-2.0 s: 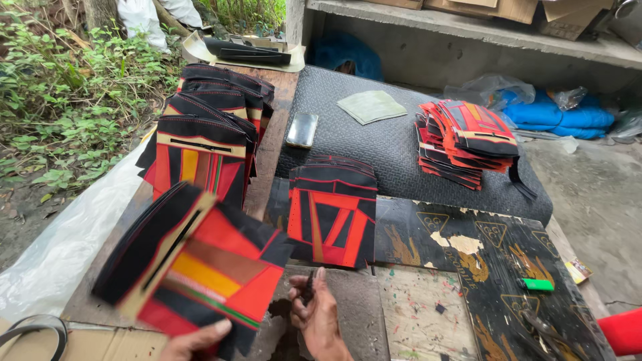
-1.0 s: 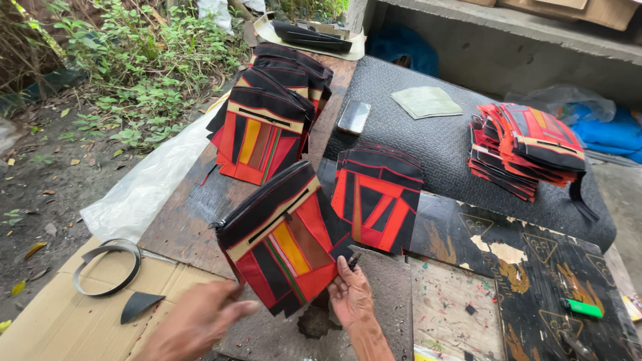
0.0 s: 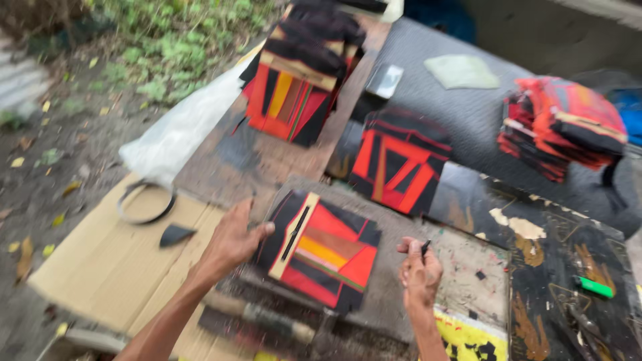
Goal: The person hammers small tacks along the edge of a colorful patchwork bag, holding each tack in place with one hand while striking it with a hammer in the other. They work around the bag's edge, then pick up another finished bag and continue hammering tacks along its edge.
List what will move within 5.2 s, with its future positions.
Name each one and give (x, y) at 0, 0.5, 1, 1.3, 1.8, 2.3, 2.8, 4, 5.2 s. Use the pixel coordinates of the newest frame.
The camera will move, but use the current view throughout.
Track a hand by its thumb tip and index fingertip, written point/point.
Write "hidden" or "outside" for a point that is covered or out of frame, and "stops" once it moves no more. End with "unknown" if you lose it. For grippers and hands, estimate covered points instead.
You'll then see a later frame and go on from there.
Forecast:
ball-peen hammer: (271, 323) (271, 323) (271, 323) (271, 323) (271, 323) (224, 277) (234, 267) (199, 257) (221, 266)
small black metal punch: (424, 250) (399, 270) (381, 270) (333, 262) (353, 244) (340, 239) (299, 251) (278, 252) hidden
left hand: (271, 224)/(260, 202) (263, 256)/(258, 240) (246, 268)/(251, 253) (242, 263)/(248, 254) (281, 338)/(285, 321) (242, 279)/(227, 274) (266, 261)/(250, 253) (212, 263)/(192, 267) (237, 261)/(218, 261)
right hand: (418, 241)/(407, 241) (392, 265)/(382, 262) (365, 265)/(367, 262) (322, 272)/(318, 252) (338, 244)/(332, 249) (323, 246)/(327, 242) (289, 252)/(295, 248) (265, 256)/(271, 257) (266, 256)/(267, 257)

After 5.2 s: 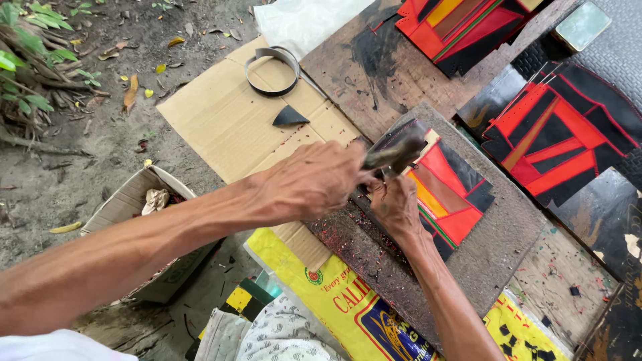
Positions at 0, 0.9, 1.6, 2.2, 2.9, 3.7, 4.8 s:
patchwork bag panel with zipper slot: (426, 188) (426, 188) (426, 188) (426, 188) (426, 188) (451, 205) (426, 216)
ball-peen hammer: (363, 164) (358, 159) (346, 151) (341, 160) (298, 156) (296, 168) (296, 168)
small black metal punch: hidden (374, 171) (376, 177) (424, 180) (428, 201) (532, 194) hidden
left hand: (379, 167)/(356, 159) (379, 163)/(347, 159) (349, 167)/(326, 160) (364, 175)/(344, 158) (313, 159)/(306, 147) (437, 167)/(446, 145) (425, 150)/(427, 148)
right hand: (374, 175)/(372, 176) (368, 174)/(369, 174) (368, 172)/(375, 175) (423, 174)/(414, 175) (414, 196)/(415, 191) (502, 185)/(512, 177) (451, 165)/(453, 161)

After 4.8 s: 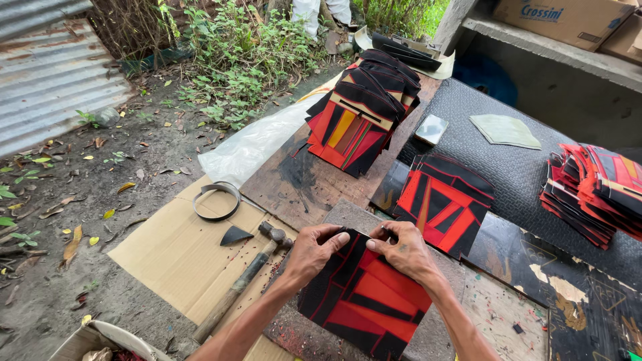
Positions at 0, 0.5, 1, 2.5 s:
patchwork bag panel with zipper slot: (366, 293) (371, 299) (361, 258) (359, 260)
ball-peen hammer: (244, 279) (244, 279) (244, 279) (249, 264)
left hand: (345, 237)/(348, 235) (348, 240)/(350, 237) (301, 270)/(312, 264) (277, 260)/(268, 246)
right hand: (370, 244)/(371, 240) (381, 265)/(386, 257) (354, 306)/(340, 289) (324, 261)/(325, 265)

